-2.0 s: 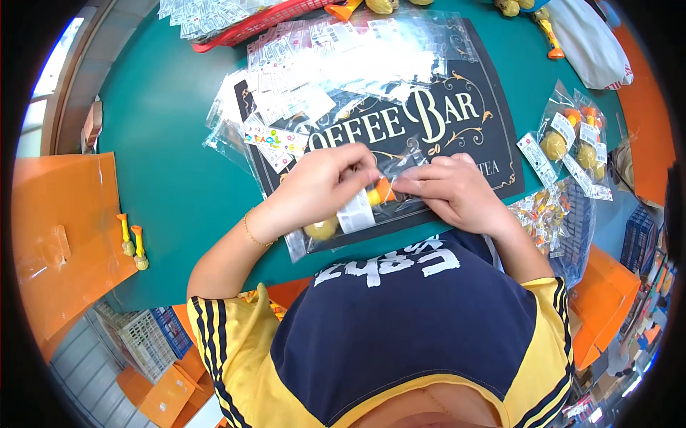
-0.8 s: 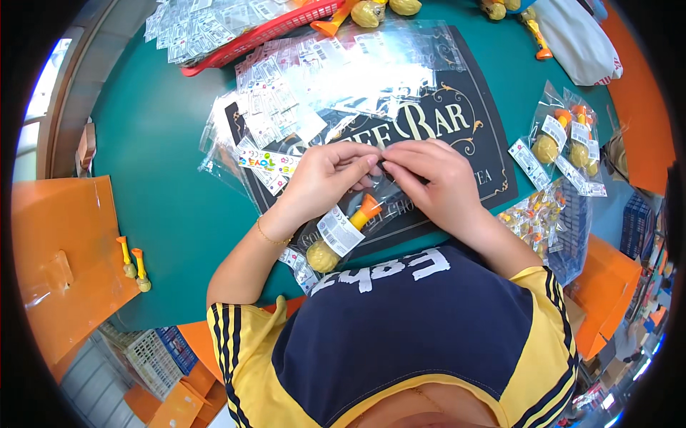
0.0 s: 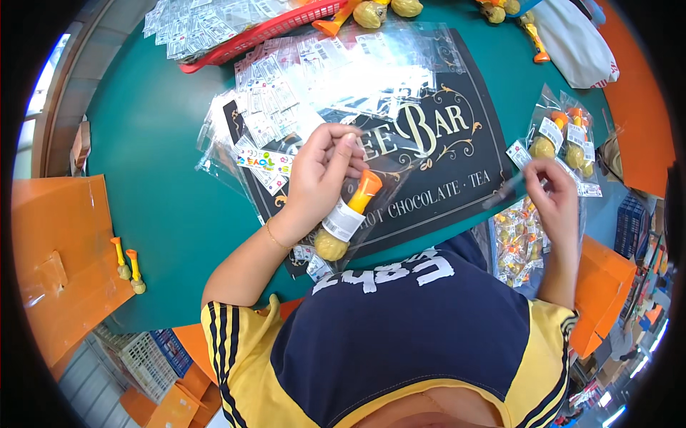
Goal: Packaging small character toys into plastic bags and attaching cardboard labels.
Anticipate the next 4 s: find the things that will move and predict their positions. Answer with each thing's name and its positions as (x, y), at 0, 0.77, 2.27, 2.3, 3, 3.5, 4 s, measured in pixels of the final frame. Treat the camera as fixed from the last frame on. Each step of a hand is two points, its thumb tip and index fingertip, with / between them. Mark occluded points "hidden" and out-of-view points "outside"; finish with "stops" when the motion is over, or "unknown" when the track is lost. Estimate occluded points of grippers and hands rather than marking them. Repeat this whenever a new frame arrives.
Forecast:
yellow character toy in labeled clear bag: (345, 218) (350, 214) (357, 215) (357, 215) (361, 211) (361, 214) (364, 220)
left hand: (353, 139)/(361, 134) (366, 135)/(375, 129) (374, 137)/(378, 130) (373, 136)/(378, 130) (365, 130)/(372, 119) (374, 137)/(380, 129) (374, 138)/(379, 136)
right hand: (532, 175)/(531, 173) (469, 168)/(465, 159) (400, 176)/(380, 132) (404, 174)/(385, 132) (438, 132)/(425, 116) (424, 150)/(415, 140) (426, 173)/(429, 159)

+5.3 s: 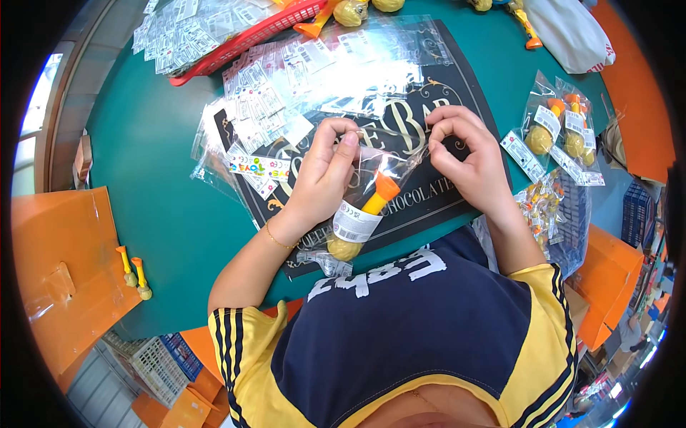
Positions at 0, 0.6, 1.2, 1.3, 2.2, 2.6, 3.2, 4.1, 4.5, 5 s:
yellow character toy in labeled clear bag: (357, 219) (345, 211) (367, 194) (365, 194) (367, 205) (370, 197) (379, 202) (377, 193) stops
left hand: (351, 135)/(358, 135) (326, 120)/(335, 113) (357, 139)/(363, 135) (356, 140)/(362, 136) (358, 139)/(363, 128) (343, 133)/(354, 120) (340, 145)/(340, 154) (332, 133)/(333, 97) (355, 155)/(351, 116) (354, 148)/(355, 120)
right hand: (436, 146)/(437, 145) (387, 163)/(381, 158) (404, 145)/(403, 141) (397, 149)/(396, 145) (397, 145)/(397, 142) (407, 141)/(398, 126) (424, 147)/(416, 154) (408, 146)/(411, 149) (405, 150)/(416, 142) (410, 147)/(421, 128)

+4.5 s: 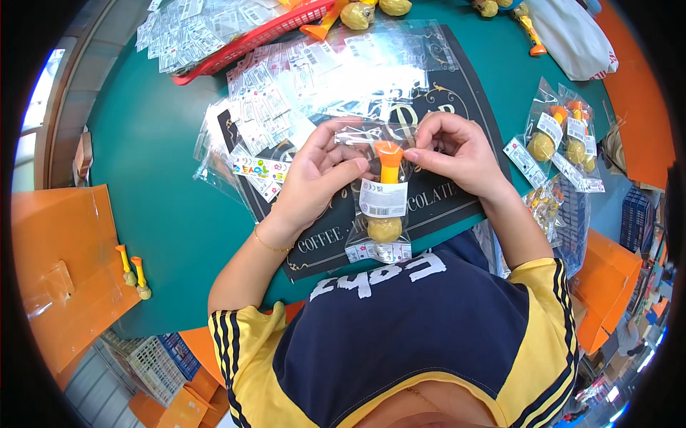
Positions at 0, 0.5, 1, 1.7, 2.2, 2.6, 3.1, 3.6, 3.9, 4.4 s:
yellow character toy in labeled clear bag: (384, 197) (380, 196) (372, 205) (420, 175) (582, 158) hidden hidden hidden hidden hidden
yellow character toy in labeled clear bag: (547, 133) (547, 133) (547, 133) (547, 133) (575, 159) hidden hidden hidden hidden hidden
yellow character toy in labeled clear bag: (577, 139) (577, 139) (577, 139) (577, 139) (598, 152) hidden hidden hidden hidden hidden
stack of clear plastic bags: hidden hidden hidden (214, 156) (214, 156) (214, 156) (211, 146) (214, 147) (272, 191) (285, 185)
left hand: (360, 160)/(357, 121) (360, 153)/(360, 124) (362, 142)/(360, 144) (346, 152)/(351, 134) (363, 159)/(360, 136) (337, 176)/(325, 133) (243, 190)/(226, 165) (244, 183)/(231, 156) (252, 176)/(237, 147) (267, 147)/(246, 118)
right hand: (410, 156)/(421, 148) (415, 153)/(427, 134) (415, 162)/(428, 144) (422, 159)/(419, 133) (568, 151)/(569, 147) (584, 177)/(589, 174) (391, 226)/(378, 221) (290, 271)/(287, 254) (303, 264)/(319, 229) (305, 269)/(324, 235)

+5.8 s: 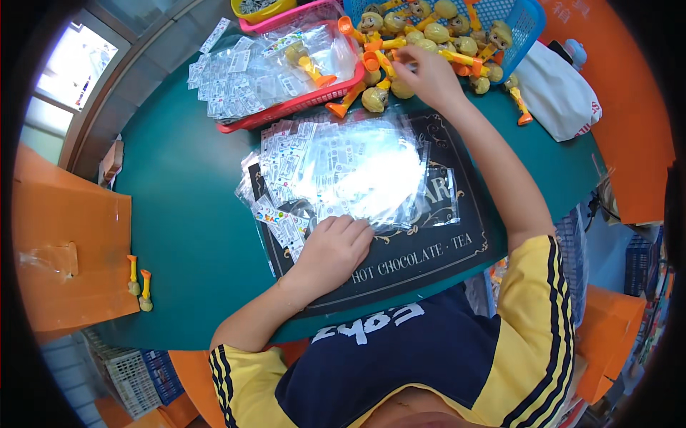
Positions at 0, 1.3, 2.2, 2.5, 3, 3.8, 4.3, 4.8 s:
yellow character toy with orange base: (394, 75) (411, 219) (381, 193) (380, 194) (410, 213) (378, 222) (375, 224) (358, 241)
clear plastic bag with label: hidden (332, 225) (359, 235) (363, 235) (356, 232) (348, 237) (333, 238) (333, 261)
left hand: (366, 245)/(368, 234) (369, 235)/(366, 219) (373, 233)/(369, 225) (364, 227)/(364, 222) (364, 226)/(361, 221) (363, 232)/(361, 224) (350, 215)/(342, 205) (360, 219)/(362, 217)
right hand: (395, 66)/(399, 54) (426, 230)/(424, 208) (396, 197)/(387, 192) (395, 198)/(386, 193) (428, 216)/(427, 202) (416, 221)/(408, 199) (415, 224)/(407, 203) (394, 236)/(389, 222)

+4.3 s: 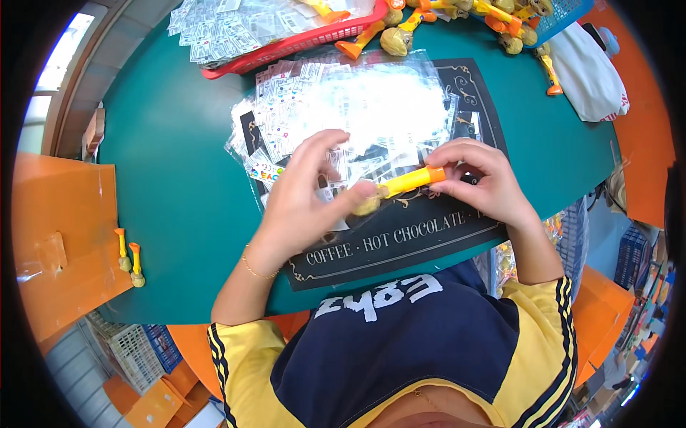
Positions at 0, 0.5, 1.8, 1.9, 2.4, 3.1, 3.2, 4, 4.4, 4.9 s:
yellow character toy with orange base: (392, 187) (372, 206) (370, 218) (372, 222) (354, 236) (363, 240) (364, 239) (360, 240) (351, 245) (359, 251)
clear plastic bag with label: (343, 203) (342, 230) (344, 238) (348, 239) (343, 245) (358, 253) (359, 252) (353, 251) (341, 253) (348, 255)
left hand: (366, 176)/(353, 163) (376, 181)/(378, 178) (365, 171)/(371, 166) (368, 177)/(368, 175) (376, 185)/(375, 183) (383, 190)/(377, 188) (381, 189)/(376, 188) (373, 185)/(370, 185) (379, 179)/(374, 168) (385, 181)/(389, 175)
right hand: (437, 189)/(431, 164) (413, 201)/(409, 186) (417, 203)/(408, 186) (423, 198)/(416, 189) (424, 224)/(425, 223) (405, 230)/(424, 229) (405, 228)/(427, 227) (400, 223)/(396, 215) (392, 234)/(394, 229) (410, 180)/(405, 168)

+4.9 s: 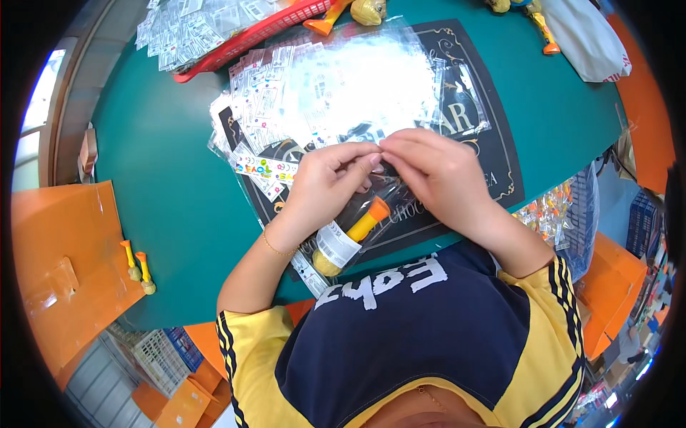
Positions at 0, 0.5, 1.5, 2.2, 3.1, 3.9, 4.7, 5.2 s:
yellow character toy with orange base: (352, 235) (351, 229) (359, 228) (361, 216) (365, 216) (366, 213) (362, 216) (433, 178)
clear plastic bag with label: (341, 241) (340, 240) (350, 241) (351, 226) (357, 228) (357, 224) (352, 227) (420, 183)
left hand: (373, 159)/(378, 152) (359, 150)/(360, 145) (360, 152)/(362, 143) (363, 160)/(364, 155) (362, 158)/(368, 148) (344, 149)/(346, 154) (354, 155)/(361, 145) (367, 160)/(370, 133)
right hand: (398, 156)/(392, 143) (458, 145)/(459, 137) (402, 196)/(400, 192) (412, 183)/(412, 180) (406, 176)/(394, 146) (422, 180)/(405, 187) (429, 204)/(420, 198) (473, 166)/(465, 122)

